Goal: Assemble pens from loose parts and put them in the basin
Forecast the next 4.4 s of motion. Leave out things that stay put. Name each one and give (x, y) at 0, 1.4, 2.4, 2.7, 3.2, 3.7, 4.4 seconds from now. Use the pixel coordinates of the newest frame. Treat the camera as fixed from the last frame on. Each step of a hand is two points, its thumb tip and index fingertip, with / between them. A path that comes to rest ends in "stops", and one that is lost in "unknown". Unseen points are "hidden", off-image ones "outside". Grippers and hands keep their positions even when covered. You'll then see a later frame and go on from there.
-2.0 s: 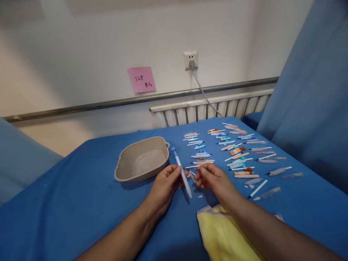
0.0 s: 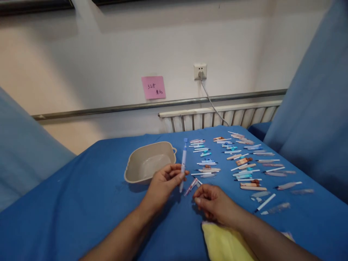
blue pen: (184, 164) (155, 168) stops
white pen refill: (200, 183) (200, 183) (200, 183) (206, 184) (210, 179) (210, 178) (233, 173)
pink pen cap: (190, 188) (190, 188) (196, 181) (196, 181) (193, 183) (192, 184) hidden
left hand: (187, 175)/(184, 169) (156, 166)/(158, 161) (195, 184)/(197, 182) (195, 182)/(196, 181) (194, 181)/(194, 181) (192, 180)/(193, 176) (208, 188)/(208, 191)
right hand: (192, 200)/(195, 201) (215, 166)/(216, 170) (215, 193)/(216, 189) (214, 190)/(215, 192) (220, 185)/(219, 187) (221, 176)/(217, 177) (214, 171)/(213, 175)

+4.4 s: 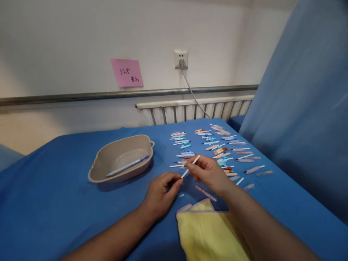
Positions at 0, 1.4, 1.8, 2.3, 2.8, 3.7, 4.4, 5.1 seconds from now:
white pen refill: (190, 167) (207, 151) (205, 153) (201, 156) (200, 157) (204, 155) (206, 154) (207, 154)
pink pen cap: hidden (187, 164) (186, 165) (185, 166) (184, 165) (164, 184) (173, 170) (180, 180)
left hand: (182, 182)/(183, 185) (188, 167)/(187, 165) (190, 170)/(188, 166) (189, 167)/(187, 166) (187, 165)/(183, 161) (169, 150)/(168, 151) (178, 172)/(176, 173) (176, 188)/(180, 183)
right hand: (186, 165)/(187, 169) (203, 148)/(199, 156) (201, 152)/(199, 159) (195, 155)/(194, 160) (190, 159)/(189, 163) (197, 153)/(198, 155) (199, 154)/(200, 156) (200, 152)/(201, 155)

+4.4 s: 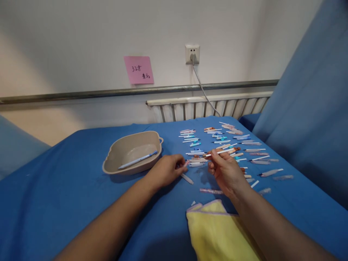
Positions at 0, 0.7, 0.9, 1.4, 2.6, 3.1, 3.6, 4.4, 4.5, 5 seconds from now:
white pen refill: (220, 152) (221, 152) (219, 152) (219, 151) (213, 155) (206, 159) (202, 173) (199, 171) (194, 175) (183, 160)
translucent pen grip section: (187, 178) (187, 180) (187, 181) (194, 163) (189, 170) (195, 175) (197, 181) (193, 178) (188, 182) (178, 167)
pink pen cap: (184, 166) (190, 176) stops
left hand: (188, 169)/(186, 169) (186, 184)/(190, 180) (189, 184)/(189, 181) (195, 165)/(193, 167) (193, 167)/(193, 172) (198, 171)/(201, 172) (200, 175)/(204, 176) (201, 172)/(205, 170) (201, 171)/(203, 172) (187, 159)/(185, 160)
right hand: (211, 151)/(212, 154) (213, 150)/(213, 153) (212, 150)/(211, 153) (211, 151)/(210, 153) (206, 154)/(205, 160) (200, 160)/(194, 161) (209, 152)/(206, 157) (203, 156)/(203, 162) (200, 158)/(202, 166) (203, 170)/(205, 172)

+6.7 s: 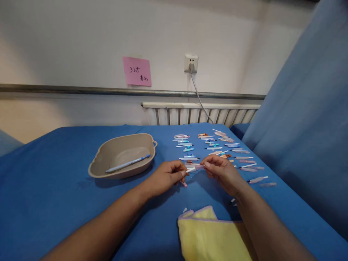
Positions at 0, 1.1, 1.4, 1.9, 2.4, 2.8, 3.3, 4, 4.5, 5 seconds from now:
translucent pen grip section: (182, 173) (183, 175) (182, 175) (183, 180) (184, 184) (187, 179) (182, 185) (183, 185) (172, 178) (185, 166)
pink patterned pen barrel: (202, 166) (203, 164) (199, 166) (199, 166) (198, 170) (200, 170) (194, 180) (192, 182) (183, 182) (197, 172)
left hand: (191, 173)/(187, 178) (191, 176)/(187, 182) (191, 175)/(190, 175) (189, 173)/(193, 174) (194, 174)/(197, 178) (196, 174)/(193, 181) (189, 169)/(193, 176) (188, 165)/(188, 161) (177, 151)/(181, 152) (184, 157)/(180, 165)
right hand: (205, 163)/(203, 165) (203, 162)/(203, 160) (198, 164)/(198, 162) (196, 166)/(200, 165) (195, 170)/(199, 169) (194, 170)/(196, 168) (192, 183)/(189, 186) (190, 186)/(183, 183) (186, 185)/(177, 180) (190, 172)/(191, 169)

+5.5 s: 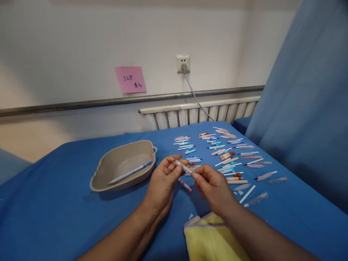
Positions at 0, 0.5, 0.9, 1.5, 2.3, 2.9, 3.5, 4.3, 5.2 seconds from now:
translucent pen grip section: (182, 166) (183, 168) (184, 170) (184, 168) (182, 167) (180, 169) (182, 169) (186, 173) (171, 188)
pink patterned pen barrel: (195, 175) (194, 177) (194, 179) (194, 178) (192, 178) (189, 179) (192, 179) (201, 165) (179, 169)
left hand: (185, 166)/(180, 157) (185, 165)/(182, 158) (184, 164)/(182, 160) (184, 165)/(182, 153) (186, 166)/(180, 156) (185, 166)/(179, 159) (188, 167)/(181, 161) (184, 174)/(184, 166) (179, 177)/(180, 177)
right hand: (193, 174)/(193, 180) (191, 171)/(191, 182) (190, 172)/(192, 183) (191, 171)/(191, 181) (190, 172)/(190, 182) (189, 175)/(190, 185) (190, 174)/(192, 183) (197, 165)/(194, 165) (192, 206)/(193, 207)

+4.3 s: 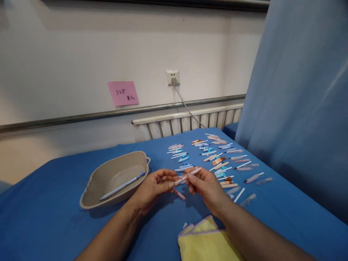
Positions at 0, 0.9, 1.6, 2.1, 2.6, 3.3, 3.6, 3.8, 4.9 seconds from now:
translucent pen grip section: (179, 182) (165, 199) (170, 194) stops
pink patterned pen barrel: (192, 173) (172, 179) (181, 185) (181, 186) stops
small translucent pen end plug: (185, 226) (185, 226) (187, 176) (185, 179) stops
left hand: (177, 183)/(177, 176) (173, 187)/(173, 186) (175, 194)/(178, 189) stops
right hand: (188, 174)/(186, 174) (187, 215)/(188, 216) (193, 176)/(192, 176) (192, 179)/(188, 180) (193, 180)/(187, 181) stops

